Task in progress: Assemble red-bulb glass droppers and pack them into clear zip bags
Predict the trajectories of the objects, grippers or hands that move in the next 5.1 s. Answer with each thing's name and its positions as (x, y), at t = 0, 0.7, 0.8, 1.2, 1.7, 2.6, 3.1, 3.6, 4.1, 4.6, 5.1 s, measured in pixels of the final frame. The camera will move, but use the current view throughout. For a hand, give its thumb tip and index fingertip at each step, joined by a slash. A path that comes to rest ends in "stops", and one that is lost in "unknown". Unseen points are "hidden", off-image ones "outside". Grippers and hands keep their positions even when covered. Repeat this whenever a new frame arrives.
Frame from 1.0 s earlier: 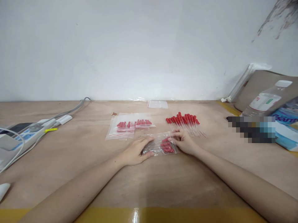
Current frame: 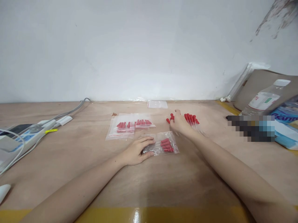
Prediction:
clear zip bag: (160, 143) (160, 144) (160, 144) (161, 144) (161, 144) (160, 142) (159, 144) (176, 131) (152, 121) (156, 119) (156, 119)
clear zip bag: hidden hidden hidden hidden hidden hidden hidden hidden (120, 127) (119, 124) (149, 137)
red-bulb glass dropper: (173, 119) (181, 128) (174, 133) (162, 139) (159, 139) hidden hidden hidden hidden hidden hidden
left hand: (153, 154)/(157, 142) (154, 153)/(157, 139) (154, 153)/(157, 138) (154, 153)/(157, 138) (154, 153)/(157, 138) (152, 150)/(158, 141) (153, 151)/(158, 139) (142, 134)/(144, 127) (115, 125)/(110, 125) (109, 120)/(108, 121) (140, 132)/(145, 129)
right hand: (172, 121)/(175, 112) (180, 125)/(184, 125) (175, 130)/(178, 130) (167, 137)/(164, 138) (165, 137)/(166, 141) (171, 146)/(170, 144) (168, 140)/(172, 138) (180, 122)/(178, 122) (159, 121)/(158, 121) (176, 123)/(178, 127) (175, 123)/(177, 125)

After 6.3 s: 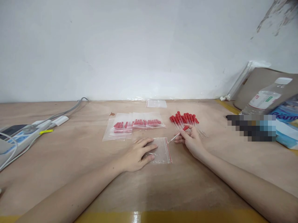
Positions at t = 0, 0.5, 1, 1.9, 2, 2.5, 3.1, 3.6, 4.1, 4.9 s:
clear zip bag: (155, 151) (155, 147) (157, 146) (159, 146) (158, 145) (161, 144) (160, 146) (160, 146) (160, 143) (161, 143)
red-bulb glass dropper: (180, 133) (168, 139) (167, 139) (162, 149) stops
red-bulb glass dropper: hidden hidden hidden hidden hidden hidden (182, 118) (184, 116) (187, 129) (173, 137)
left hand: (153, 157)/(158, 146) (153, 154)/(157, 137) (150, 149)/(154, 139) (153, 156)/(156, 144) (153, 156)/(156, 144) (150, 151)/(152, 149) (148, 152)/(150, 150) (147, 153)/(153, 149) (148, 151)/(154, 147) (147, 149)/(149, 150)
right hand: (180, 129)/(185, 126) (175, 139)/(174, 136) (170, 139)/(170, 139) (171, 139)/(176, 148) (170, 144)/(173, 146) (173, 140)/(176, 131) (178, 121)/(181, 123) (180, 119)/(183, 122) (186, 125)/(192, 120) (175, 138)/(177, 136)

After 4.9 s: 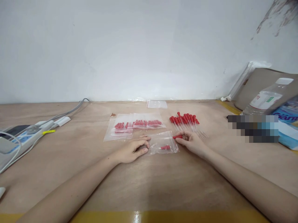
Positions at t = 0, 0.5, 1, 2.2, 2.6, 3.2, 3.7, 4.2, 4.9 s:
red-bulb glass dropper: (173, 138) (160, 145) (161, 147) hidden hidden hidden hidden hidden hidden
red-bulb glass dropper: hidden hidden hidden (179, 133) (166, 142) (161, 144) (161, 144) (161, 144) hidden
red-bulb glass dropper: hidden hidden hidden hidden hidden (175, 120) (185, 118) (182, 131) (164, 140)
left hand: (148, 149)/(150, 150) (149, 153)/(154, 142) (148, 155)/(154, 145) (149, 154)/(154, 140) (149, 154)/(154, 138) (150, 153)/(149, 146) (150, 153)/(153, 140) stops
right hand: (175, 139)/(177, 137) (171, 145)/(168, 141) (176, 133)/(176, 135) (183, 127)/(186, 128) (172, 142)/(174, 141) (173, 119)/(175, 116) (184, 109)/(186, 108) (185, 124)/(190, 126) (170, 139)/(169, 137)

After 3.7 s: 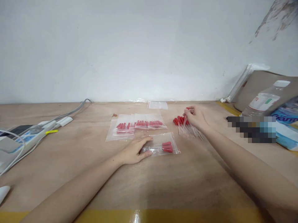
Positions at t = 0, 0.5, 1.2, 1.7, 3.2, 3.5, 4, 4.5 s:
red-bulb glass dropper: (185, 118) (183, 131) (165, 140) (162, 141) hidden hidden hidden hidden
red-bulb glass dropper: hidden hidden hidden (181, 119) (173, 134) (167, 139) (164, 139) hidden
right hand: (184, 110)/(186, 109) (185, 125)/(190, 126) (171, 139)/(170, 138) (178, 120)/(181, 121) (178, 130)/(180, 130) (172, 138)/(172, 136) (168, 136)/(172, 135) (169, 135)/(169, 138)

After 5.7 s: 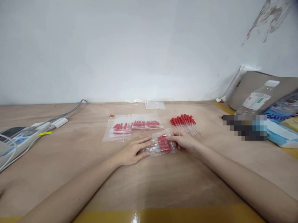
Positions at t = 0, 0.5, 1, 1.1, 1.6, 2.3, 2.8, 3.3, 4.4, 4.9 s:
clear zip bag: (158, 143) (169, 115) (157, 121) stops
clear zip bag: hidden hidden (118, 129) (118, 128) (130, 127) (152, 148) (153, 148) (152, 147) (161, 144) (161, 145)
red-bulb glass dropper: hidden hidden hidden hidden (178, 121) (178, 128) (174, 132) (167, 138) (164, 149) (163, 148)
left hand: (148, 153)/(155, 143) (115, 122)/(114, 120) (112, 128)/(108, 130) (112, 127)/(108, 129) (127, 119)/(124, 110) (154, 161)/(159, 148) (155, 160)/(159, 148) (155, 157)/(157, 138) (150, 154)/(157, 148) (150, 154)/(158, 149)
right hand: (165, 139)/(167, 141) (179, 113)/(179, 113) (162, 128)/(164, 130) (167, 128)/(170, 133) (174, 125)/(179, 128) (176, 124)/(180, 117) (173, 129)/(178, 124) (172, 137)/(174, 136) (176, 140)/(171, 141) (174, 127)/(172, 124)

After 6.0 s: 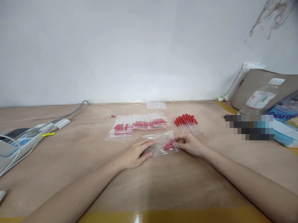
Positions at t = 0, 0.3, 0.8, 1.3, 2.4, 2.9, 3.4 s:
red-bulb glass dropper: hidden hidden (177, 124) (183, 128) (163, 144) stops
red-bulb glass dropper: hidden hidden hidden (178, 125) (178, 125) (177, 123) (185, 129)
right hand: (172, 145)/(172, 143) (174, 143)/(171, 141) (177, 128)/(177, 126) (181, 127)/(187, 118) (173, 139)/(171, 142) (176, 125)/(176, 123) (186, 126)/(188, 118)

